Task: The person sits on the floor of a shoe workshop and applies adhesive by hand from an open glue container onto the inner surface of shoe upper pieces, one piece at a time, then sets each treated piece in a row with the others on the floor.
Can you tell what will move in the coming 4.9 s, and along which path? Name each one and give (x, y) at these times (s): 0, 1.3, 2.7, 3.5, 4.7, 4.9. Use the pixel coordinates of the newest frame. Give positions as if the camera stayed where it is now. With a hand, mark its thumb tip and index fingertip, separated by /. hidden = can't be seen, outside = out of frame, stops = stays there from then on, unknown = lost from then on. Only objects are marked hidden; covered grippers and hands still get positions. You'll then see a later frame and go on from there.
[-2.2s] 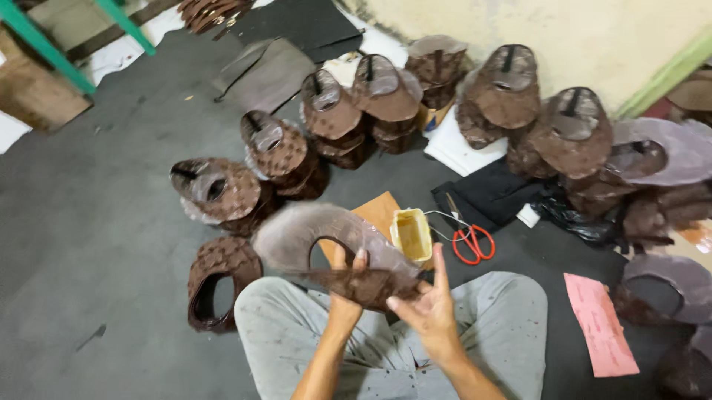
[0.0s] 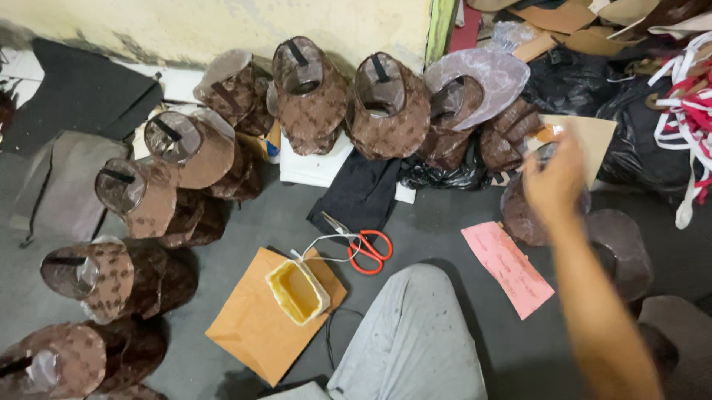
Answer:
brown patterned shoe upper: (540, 206) hidden (437, 329) stops
brown patterned shoe upper: hidden outside (218, 370) (203, 379) (252, 376) (208, 382)
left hand: (179, 377)/(162, 366) outside (218, 378)/(217, 354) (227, 373)/(239, 358) (253, 395)/(240, 360) outside/(229, 362)
right hand: (527, 148)/(565, 117) (319, 294)/(303, 262) (246, 318)/(266, 283) outside/(212, 373) (246, 317)/(269, 291) (223, 340)/(231, 278)

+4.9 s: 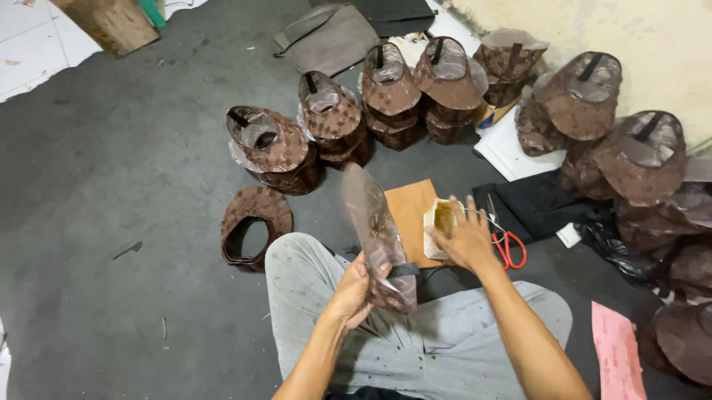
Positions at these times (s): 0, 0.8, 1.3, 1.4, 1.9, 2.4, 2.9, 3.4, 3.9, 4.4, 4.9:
brown patterned shoe upper: (378, 239) (342, 239) (360, 247) (355, 246) (383, 259) (380, 276) (369, 276) (394, 260) (375, 261) (350, 281) (382, 296)
left hand: (389, 265)/(390, 240) (393, 247)/(382, 223) (391, 242)/(380, 221) (389, 238)/(378, 218) (395, 254)/(377, 218) (402, 250)/(383, 217) (392, 236)/(378, 212) (373, 229)/(359, 195) (410, 256)/(402, 235) (392, 261)/(397, 231) (405, 268)/(398, 226)
right hand: (409, 222)/(435, 189) (456, 267)/(420, 249) (430, 272)/(409, 244) (430, 258)/(412, 237) (409, 228)/(425, 202) (506, 248)/(448, 240) (480, 265)/(428, 258) (464, 276)/(429, 271) (414, 242)/(440, 206) (430, 230)/(453, 238) (469, 243)/(418, 229)

